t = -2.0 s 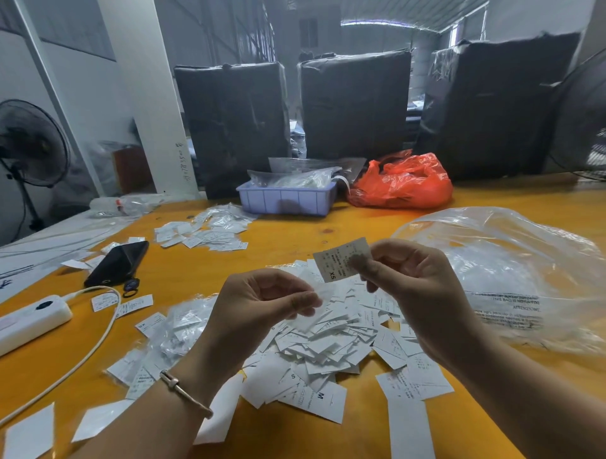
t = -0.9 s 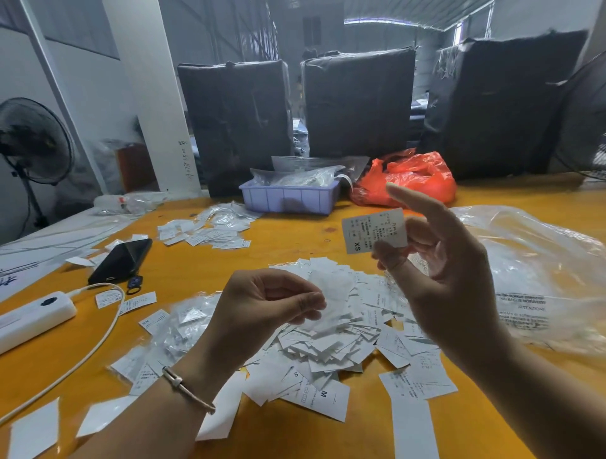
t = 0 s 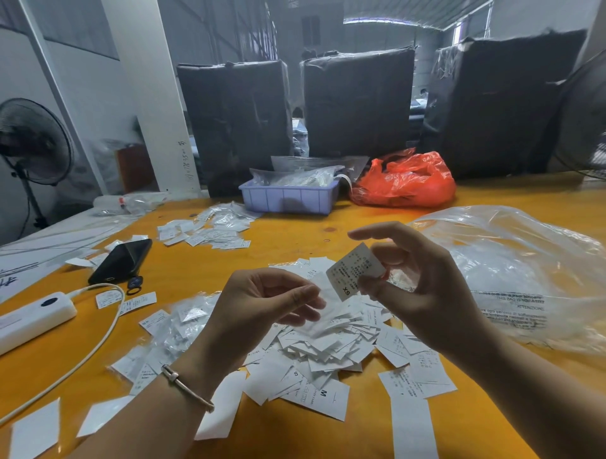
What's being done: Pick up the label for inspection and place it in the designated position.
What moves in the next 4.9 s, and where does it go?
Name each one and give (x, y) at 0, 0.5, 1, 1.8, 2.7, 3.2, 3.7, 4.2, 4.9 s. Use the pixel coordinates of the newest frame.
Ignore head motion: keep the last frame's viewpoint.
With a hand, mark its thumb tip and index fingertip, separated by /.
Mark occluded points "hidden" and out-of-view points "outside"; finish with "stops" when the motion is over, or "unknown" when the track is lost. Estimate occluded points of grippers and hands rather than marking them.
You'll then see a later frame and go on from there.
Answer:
white printed XS size label: (356, 271) (347, 272) (342, 298) (328, 286) (290, 302) hidden hidden hidden hidden
small clear plastic pouch: (317, 287) (313, 285) (324, 300) (318, 293) (295, 297) hidden hidden hidden hidden
left hand: (315, 288)/(321, 290) (309, 280)/(318, 284) (326, 305)/(329, 305) (316, 289)/(320, 292) (303, 281)/(306, 281) (246, 297)/(236, 304) (261, 271)/(251, 269) (290, 283)/(285, 286) (299, 286)/(294, 292)
right hand: (356, 279)/(349, 239) (348, 283)/(352, 248) (346, 305)/(337, 271) (347, 277)/(347, 280) (334, 283)/(328, 285) (409, 259)/(403, 268) (466, 279)/(460, 283) (466, 275)/(469, 272) (437, 233)/(445, 260)

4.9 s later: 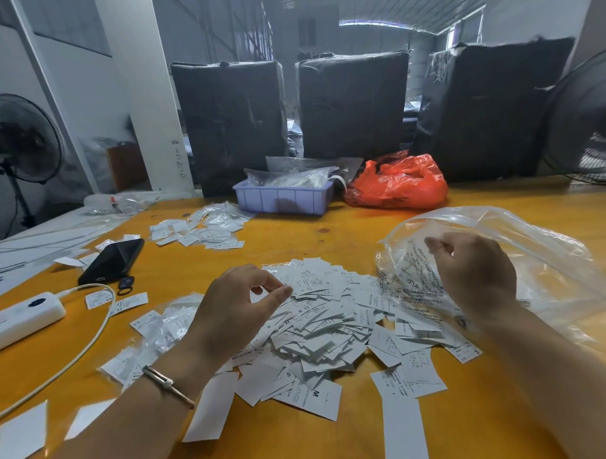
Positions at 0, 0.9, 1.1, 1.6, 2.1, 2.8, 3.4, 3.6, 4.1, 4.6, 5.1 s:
white printed S size label: hidden hidden hidden hidden hidden (366, 307) (348, 295) (348, 296) (354, 265) (318, 286) (326, 278)
small clear plastic pouch: hidden (322, 284) (283, 281) (271, 277) (283, 278) (288, 288) (297, 280) (304, 284) (305, 289) (308, 301) (309, 301)
left hand: (293, 287)/(287, 293) (303, 297)/(300, 301) (275, 276)/(269, 280) (266, 264)/(265, 266) (274, 267)/(285, 265) (277, 289)/(288, 272) (298, 291)/(296, 289) (302, 288)/(303, 288) (314, 306)/(306, 296) (323, 316)/(314, 304) (324, 318)/(315, 308)
right hand: (428, 235)/(437, 261) (350, 280)/(350, 284) (332, 312)/(326, 282) (318, 323)/(315, 323) (335, 339)/(334, 341) (346, 321)/(347, 319) (363, 275)/(355, 281) (347, 292)/(353, 279) (351, 274)/(357, 269) (333, 281)/(325, 274) (337, 276)/(331, 270)

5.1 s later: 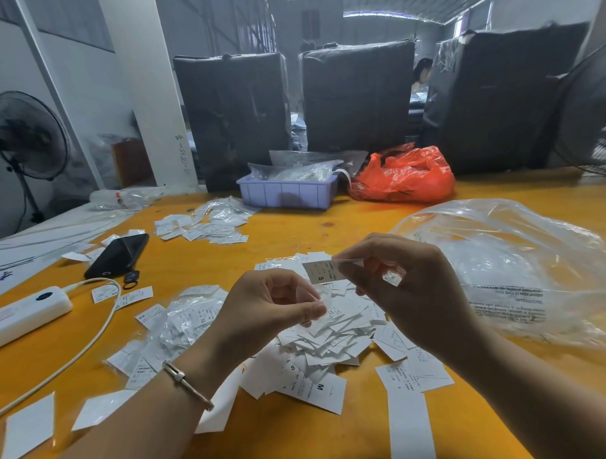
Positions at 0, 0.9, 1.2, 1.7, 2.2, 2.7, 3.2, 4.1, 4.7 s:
white printed S size label: (329, 271) (327, 288) (323, 282) (307, 312) hidden hidden hidden hidden hidden
small clear plastic pouch: (312, 294) (319, 297) (317, 295) (308, 308) hidden hidden hidden hidden hidden
small clear plastic pouch: hidden hidden hidden hidden hidden hidden hidden (323, 280) (291, 272)
left hand: (328, 311)/(319, 301) (326, 298)/(326, 301) (324, 292)/(325, 293) (320, 289)/(321, 293) (238, 277)/(236, 295) (235, 300)/(236, 291) (279, 272)/(276, 254) (316, 293)/(314, 298) (296, 265)/(295, 286)
right hand: (342, 268)/(335, 262) (343, 277)/(335, 268) (342, 271)/(332, 250) (325, 278)/(319, 271) (435, 263)/(444, 250) (472, 271)/(467, 274) (428, 238)/(432, 249) (339, 280)/(335, 278) (314, 327)/(307, 303)

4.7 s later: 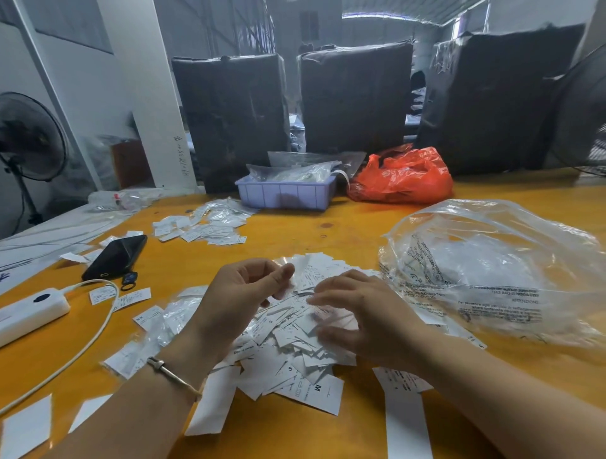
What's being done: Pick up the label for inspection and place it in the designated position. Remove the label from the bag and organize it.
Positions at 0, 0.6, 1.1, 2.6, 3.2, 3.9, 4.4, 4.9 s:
white printed XS size label: hidden hidden hidden (355, 266) (355, 258) (339, 280) (340, 292) (347, 283)
small clear plastic pouch: (289, 274) (295, 272) (295, 273) (311, 276) (314, 278) (315, 285) stops
left hand: (293, 267)/(292, 287) (295, 273)/(293, 285) (295, 277)/(288, 286) (315, 286)/(307, 285) (314, 291)/(308, 285) (320, 292)/(314, 290) (319, 293)/(313, 293) (314, 287)/(312, 291)
right hand: (311, 328)/(304, 304) (304, 328)/(304, 310) (319, 314)/(317, 315) (343, 272)/(344, 237) (359, 257)/(371, 210) (344, 276)/(339, 237) (345, 286)/(334, 255) (353, 273)/(345, 242)

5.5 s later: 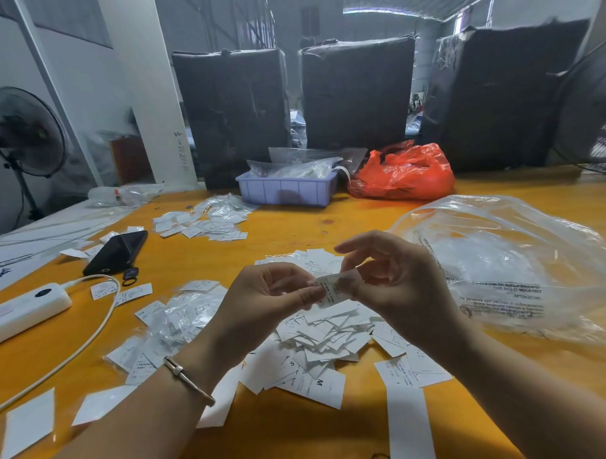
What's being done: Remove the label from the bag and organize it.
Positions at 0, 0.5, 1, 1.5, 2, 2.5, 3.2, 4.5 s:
white printed XS size label: (336, 288) (324, 283) (334, 280) (320, 319) (309, 319) (322, 311) hidden hidden
small clear plastic pouch: (317, 293) (316, 297) (318, 295) (319, 316) (310, 315) (322, 305) hidden hidden
left hand: (324, 292)/(321, 294) (328, 304)/(330, 298) (324, 303)/(325, 288) (329, 317)/(326, 294) (325, 301)/(323, 280) (317, 286)/(318, 292) (223, 290)/(220, 294) (289, 285)/(293, 287)
right hand: (339, 275)/(337, 251) (340, 278)/(340, 251) (349, 276)/(347, 252) (332, 311)/(328, 285) (324, 291)/(318, 295) (340, 286)/(332, 270) (421, 255)/(409, 252) (463, 247)/(455, 250)

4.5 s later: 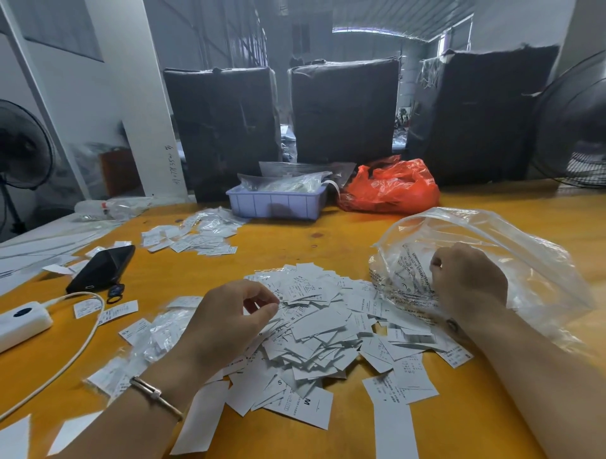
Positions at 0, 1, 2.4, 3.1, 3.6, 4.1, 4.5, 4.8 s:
white printed M size label: hidden hidden hidden hidden (317, 329) (338, 281) (315, 287) (319, 289)
small clear plastic pouch: hidden (374, 248) (285, 293) (289, 297) (289, 297) (292, 295) (302, 300) (310, 301)
left hand: (277, 302)/(281, 303) (285, 301)/(288, 301) (275, 304)/(281, 302) (284, 307)/(280, 304) (288, 310)/(285, 295) (296, 302)/(291, 307) (317, 323)/(306, 309) (318, 312)/(318, 315)
right hand: (447, 261)/(440, 264) (379, 246)/(375, 253) (426, 268)/(428, 267) (323, 313)/(316, 313) (323, 324)/(323, 322) (344, 279)/(345, 268) (313, 302)/(305, 301) (317, 302)/(319, 307)

